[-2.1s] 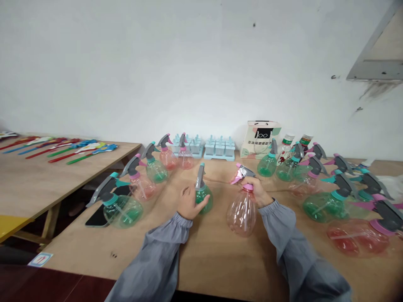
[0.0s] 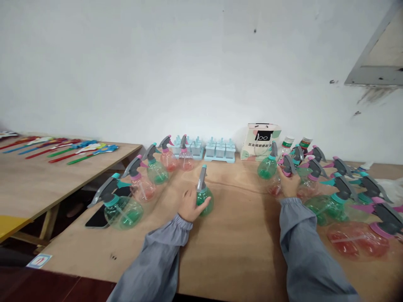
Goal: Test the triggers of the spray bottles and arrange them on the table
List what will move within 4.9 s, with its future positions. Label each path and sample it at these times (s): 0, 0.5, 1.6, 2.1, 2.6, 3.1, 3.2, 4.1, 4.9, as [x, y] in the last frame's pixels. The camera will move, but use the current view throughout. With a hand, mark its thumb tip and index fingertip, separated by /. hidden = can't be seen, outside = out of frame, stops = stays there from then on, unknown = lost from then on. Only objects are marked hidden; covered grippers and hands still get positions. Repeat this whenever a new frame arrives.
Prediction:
green spray bottle: [204, 198] [207, 199] [239, 205] [243, 215] [240, 212] [239, 210] [239, 209] [240, 207] [292, 202]
pink spray bottle: [186, 158] [186, 158] hidden hidden [199, 199] stops

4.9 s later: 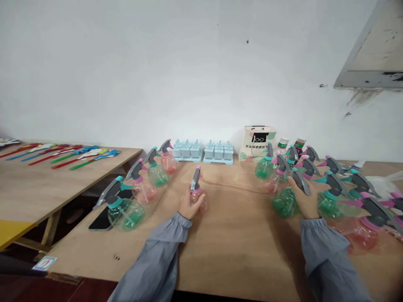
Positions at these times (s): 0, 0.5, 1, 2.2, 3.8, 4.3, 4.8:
pink spray bottle: [198, 200] [198, 199] [207, 201] [243, 211] [236, 208] [235, 208] [251, 214]
green spray bottle: [124, 211] [124, 211] [124, 211] hidden [195, 190] stops
left hand: [203, 195]/[197, 187] [203, 194]/[197, 187] [206, 199]/[208, 188] unknown
right hand: [289, 178]/[290, 179] [289, 178]/[299, 172] [256, 204]/[262, 191] [235, 183]/[230, 182] [236, 183]/[231, 179] [235, 183]/[229, 179] [247, 186]/[245, 178]

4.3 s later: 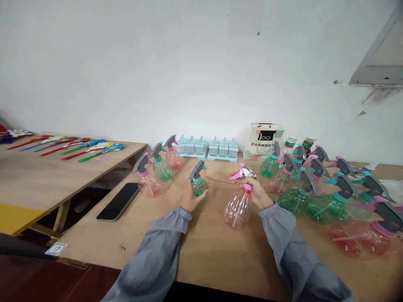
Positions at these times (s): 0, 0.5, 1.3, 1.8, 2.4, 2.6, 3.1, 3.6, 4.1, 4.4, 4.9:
pink spray bottle: [240, 206] [256, 213] [320, 227] stops
green spray bottle: [199, 186] [199, 186] [200, 186] [208, 193] [232, 200] [234, 201] [236, 207] [235, 208] [233, 206] stops
pink spray bottle: [149, 183] [149, 183] [149, 183] [149, 183] [149, 183] [149, 183] [155, 183] [191, 187] stops
left hand: [206, 189]/[195, 174] [206, 189]/[195, 174] [207, 189]/[196, 174] [207, 192]/[204, 179] [191, 184]/[175, 172] [161, 171]/[131, 170] [165, 175]/[151, 172] [197, 184]/[188, 175] stops
right hand: [240, 181]/[234, 176] [253, 184]/[251, 177] [328, 206]/[351, 207] [277, 205]/[279, 197] [227, 178]/[228, 169] [230, 176]/[227, 171] [232, 181]/[223, 175] [233, 182]/[227, 177] [236, 181]/[232, 177] stops

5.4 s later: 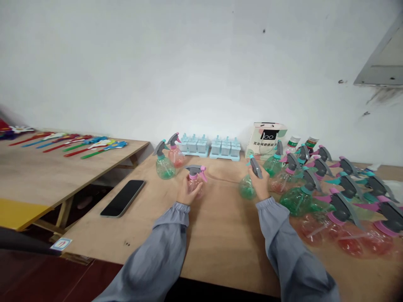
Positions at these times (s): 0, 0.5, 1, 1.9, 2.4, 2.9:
green spray bottle: [249, 185] [249, 174] [254, 162] stops
pink spray bottle: [195, 185] [195, 185] [196, 186] [225, 200] [238, 203] [240, 208]
green spray bottle: [165, 166] [165, 166] [165, 166] [165, 166] [165, 166] [194, 182]
left hand: [201, 183]/[193, 174] [202, 183]/[193, 174] [203, 183]/[194, 175] [231, 209]/[221, 188] [168, 160]/[149, 154] [200, 183]/[189, 174]
right hand: [250, 166]/[248, 167] [241, 178]/[257, 171] [246, 167]/[262, 165] [217, 184]/[230, 172] [230, 178]/[227, 176] [233, 183]/[227, 181]

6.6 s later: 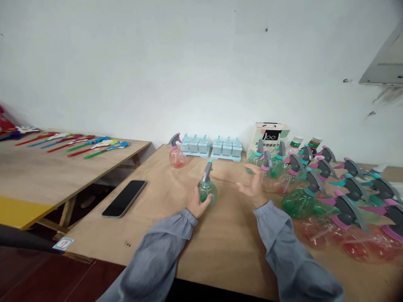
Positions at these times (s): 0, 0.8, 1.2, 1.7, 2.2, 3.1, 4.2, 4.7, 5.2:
green spray bottle: [207, 191] [236, 197] [240, 203] [239, 209] [239, 212] hidden [269, 201] stops
pink spray bottle: [178, 156] hidden hidden [192, 191] [194, 193] [194, 193] [193, 193] [194, 193] [207, 206]

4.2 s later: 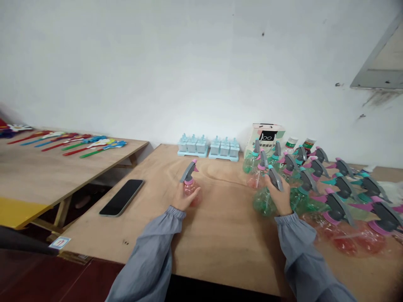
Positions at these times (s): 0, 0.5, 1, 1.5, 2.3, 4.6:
green spray bottle: [265, 199] [263, 197] [263, 198] [263, 197] [261, 198] [249, 201]
pink spray bottle: [191, 191] [192, 192] [205, 204] [208, 205] [210, 205] hidden
left hand: [198, 186]/[192, 180] [198, 186]/[192, 164] [208, 179]/[211, 174] [213, 183]/[222, 178] [216, 184]/[228, 176] unknown
right hand: [266, 176]/[266, 176] [264, 183]/[264, 185] [264, 187]/[267, 183] [264, 187]/[267, 183] [262, 187]/[264, 185] [246, 199]/[251, 188]

